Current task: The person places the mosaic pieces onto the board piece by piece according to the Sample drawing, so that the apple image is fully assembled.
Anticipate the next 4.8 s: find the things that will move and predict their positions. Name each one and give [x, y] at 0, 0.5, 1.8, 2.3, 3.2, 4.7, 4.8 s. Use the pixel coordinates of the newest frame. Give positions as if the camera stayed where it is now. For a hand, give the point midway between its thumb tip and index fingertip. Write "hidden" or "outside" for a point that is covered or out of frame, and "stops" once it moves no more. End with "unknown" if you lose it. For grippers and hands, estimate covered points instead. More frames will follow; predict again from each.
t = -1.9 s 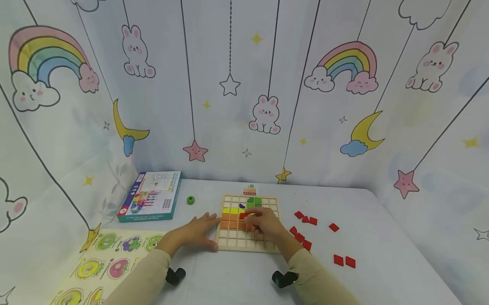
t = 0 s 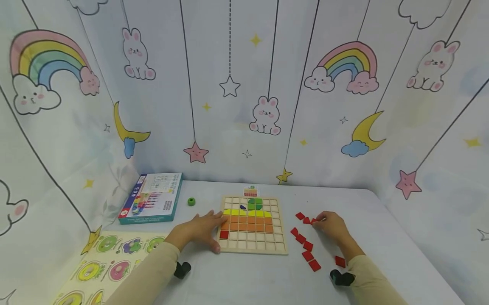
red square mosaic tile: [315, 222] [315, 211] [233, 234] stops
red square mosaic tile: [335, 228] [335, 228] [335, 228] [335, 229] [333, 230] [243, 236] [242, 235]
right hand: [318, 224] [319, 208] [235, 236] [319, 213] [337, 230] [243, 236] [245, 235]

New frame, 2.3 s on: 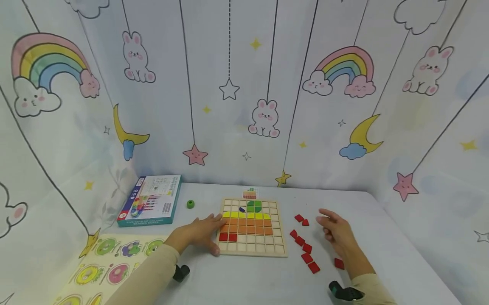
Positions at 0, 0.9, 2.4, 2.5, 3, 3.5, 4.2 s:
red square mosaic tile: [333, 231] [332, 232] [242, 238] stops
red square mosaic tile: [299, 218] [299, 218] [299, 218] [299, 218] [299, 218] [298, 218] [291, 205]
right hand: [317, 215] [336, 232] [242, 238] [244, 237] [301, 210] [302, 220] [296, 206]

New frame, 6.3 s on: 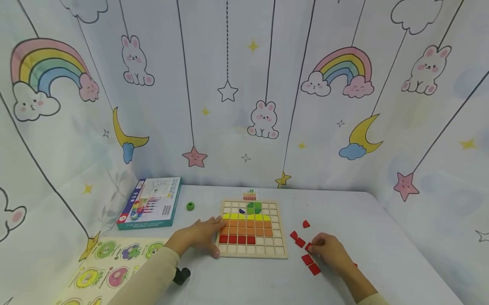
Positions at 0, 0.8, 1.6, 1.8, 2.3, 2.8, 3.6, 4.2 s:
red square mosaic tile: [309, 248] [273, 232] [260, 240] stops
red square mosaic tile: [300, 242] [300, 242] [300, 242] [300, 242] [299, 242] [304, 233] [277, 230] [269, 241]
right hand: [312, 248] [275, 232] [297, 227] [305, 235] [301, 243] [307, 229] [279, 230] [275, 235]

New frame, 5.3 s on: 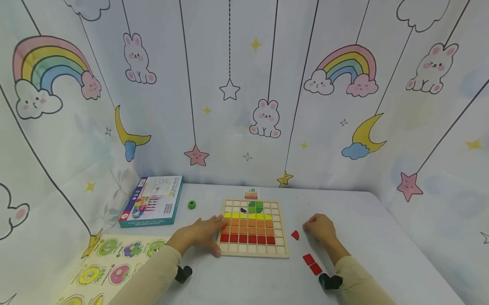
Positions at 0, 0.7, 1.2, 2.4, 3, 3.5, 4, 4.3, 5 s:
red quarter-circle mosaic tile: [306, 225] [305, 216] [293, 212] [224, 245] stops
red square mosaic tile: [355, 267] [355, 267] [355, 267] [355, 267] [355, 267] [355, 267] [355, 267] [355, 268] [359, 256]
right hand: [309, 228] [307, 216] [296, 210] [225, 249] [232, 251] [326, 235] [364, 263] [360, 271] [358, 253]

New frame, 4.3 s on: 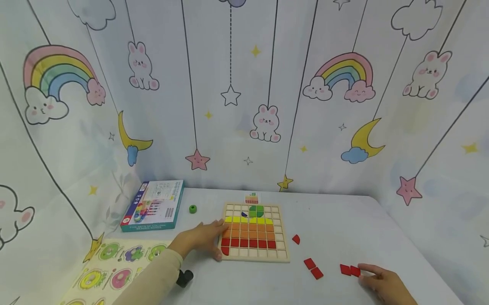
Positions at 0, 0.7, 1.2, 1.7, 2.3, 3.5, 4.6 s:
red square mosaic tile: [355, 271] [359, 259] [285, 222] [237, 250] stops
red square mosaic tile: [345, 269] [345, 269] [345, 269] [345, 269] [345, 269] [345, 270] [301, 233]
right hand: [361, 274] [358, 256] [288, 223] [238, 250] [237, 253] [345, 272] [304, 231]

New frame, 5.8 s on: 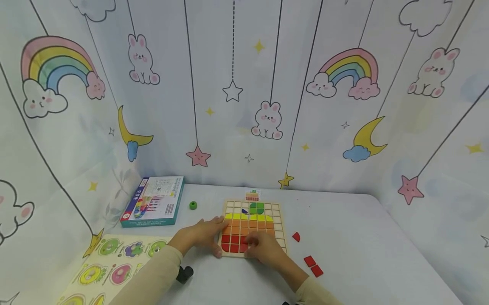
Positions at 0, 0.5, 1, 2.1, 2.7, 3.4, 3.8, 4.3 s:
red square mosaic tile: [317, 270] [317, 270] [317, 270] [317, 270] [317, 270] [318, 268] [310, 243] [274, 233]
right hand: [246, 250] [310, 246] [268, 255] [290, 243] [321, 272] [320, 269] [312, 242] [276, 232]

